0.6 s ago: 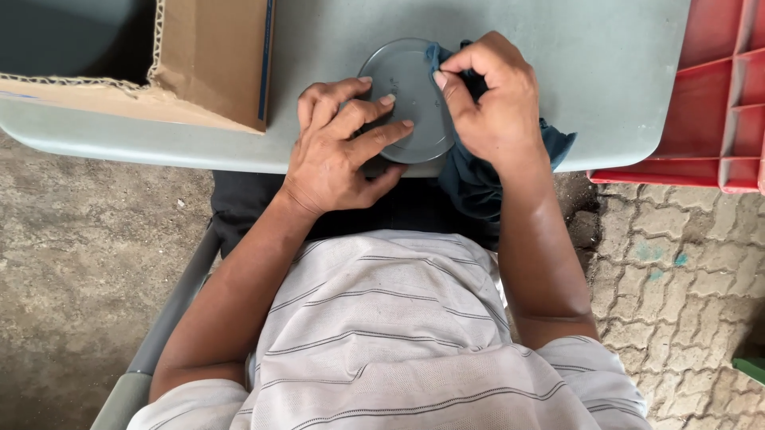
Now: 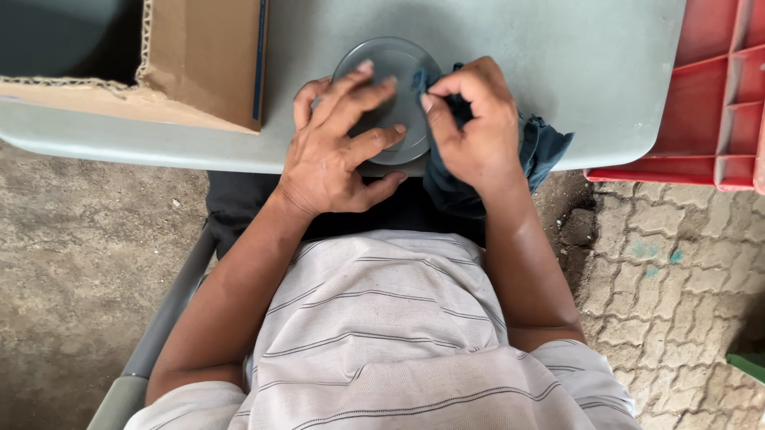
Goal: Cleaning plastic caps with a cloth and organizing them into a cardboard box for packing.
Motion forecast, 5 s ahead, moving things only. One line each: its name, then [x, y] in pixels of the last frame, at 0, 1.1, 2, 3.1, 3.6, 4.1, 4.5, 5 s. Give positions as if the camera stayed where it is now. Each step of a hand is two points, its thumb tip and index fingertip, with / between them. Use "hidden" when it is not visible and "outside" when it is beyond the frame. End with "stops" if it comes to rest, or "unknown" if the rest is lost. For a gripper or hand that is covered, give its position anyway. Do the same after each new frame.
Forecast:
round gray plastic cap: [387, 100] [390, 97] [402, 110] [401, 112] [403, 108] [406, 113] stops
dark teal cloth: [478, 149] [479, 151] [494, 132] [497, 144] [499, 141] [500, 143] [499, 139] [504, 131]
left hand: [404, 173]/[400, 136] [404, 170]/[403, 118] [416, 170]/[403, 109] [414, 167]/[402, 125] [407, 177]/[401, 122] [413, 178]/[406, 108] [414, 171]/[402, 114] [410, 175]/[405, 130]
right hand: [430, 94]/[437, 97] [431, 90]/[438, 91] [419, 143]/[426, 142] [420, 153]/[420, 151] [416, 143]/[414, 140] [411, 142]/[416, 140] [414, 149]/[417, 144] [418, 136]/[418, 135]

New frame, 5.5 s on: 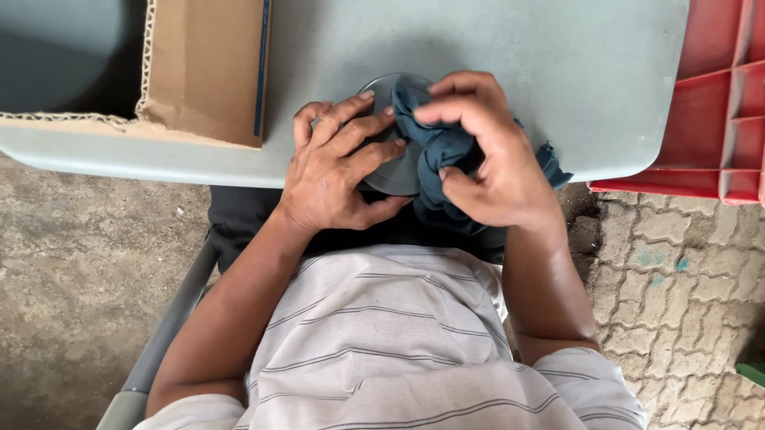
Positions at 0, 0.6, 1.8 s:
dark teal cloth: [466, 161] [474, 159] [460, 188]
right hand: [452, 168]/[422, 116] [475, 89]/[497, 75] [412, 166]/[425, 138]

